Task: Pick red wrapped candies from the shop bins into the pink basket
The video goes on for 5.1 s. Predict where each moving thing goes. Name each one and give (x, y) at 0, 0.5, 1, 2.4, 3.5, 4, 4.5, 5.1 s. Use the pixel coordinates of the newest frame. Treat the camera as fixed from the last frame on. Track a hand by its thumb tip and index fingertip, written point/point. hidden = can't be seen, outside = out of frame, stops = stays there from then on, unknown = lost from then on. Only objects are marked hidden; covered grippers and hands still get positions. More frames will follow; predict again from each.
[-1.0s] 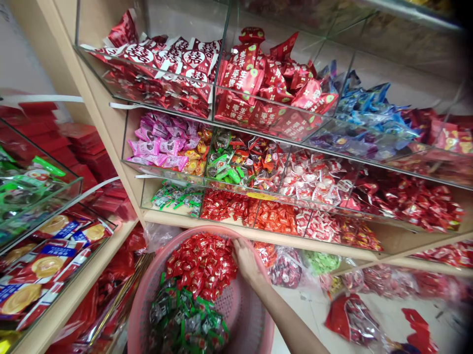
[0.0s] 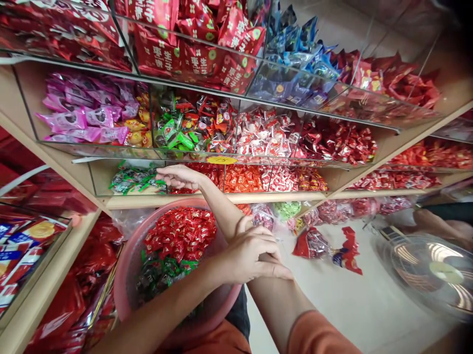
pink plastic basket: (177, 270) (177, 270) (183, 262) stops
left hand: (296, 276)/(278, 269) (268, 274)/(274, 253) (150, 237)/(152, 233) (150, 231)/(154, 227) (170, 242)/(174, 236) unknown
right hand: (157, 169)/(156, 179) (193, 178)/(191, 180) (198, 190)/(189, 183) (192, 184)/(191, 181) (188, 242)/(189, 240) (187, 243)/(189, 241) (188, 242)/(189, 242) (190, 237)/(191, 235)

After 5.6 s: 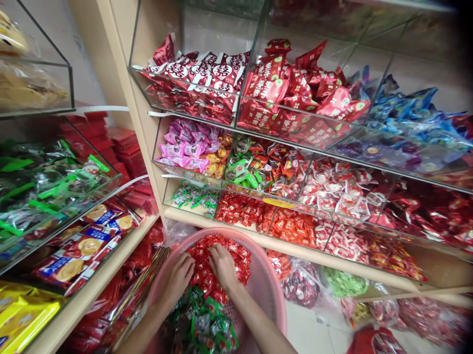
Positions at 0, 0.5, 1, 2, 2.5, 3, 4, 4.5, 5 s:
pink plastic basket: (217, 300) (217, 300) (215, 294) (219, 287) (219, 289) (219, 290) (218, 295) stops
left hand: (192, 265)/(197, 264) (191, 267)/(196, 265) (177, 259)/(178, 252) stops
right hand: (213, 257)/(207, 252) (214, 255)/(209, 259) (224, 236)/(222, 233) (242, 214)/(247, 208) (242, 218)/(243, 213) (243, 222)/(241, 218) (237, 226)/(238, 226) (231, 243)/(234, 244) (231, 241)/(233, 242)

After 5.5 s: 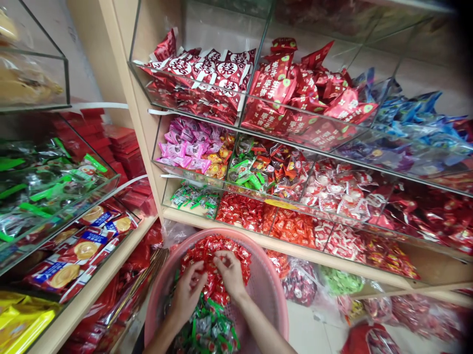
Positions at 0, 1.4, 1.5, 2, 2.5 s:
left hand: (202, 274)/(202, 262) (196, 255)/(195, 245) (196, 255)/(196, 246) (190, 256)/(194, 251) (176, 263)/(179, 254)
right hand: (216, 258)/(216, 254) (219, 265)/(219, 259) (218, 266)/(219, 257) (236, 254)/(233, 244) (221, 241)/(218, 236)

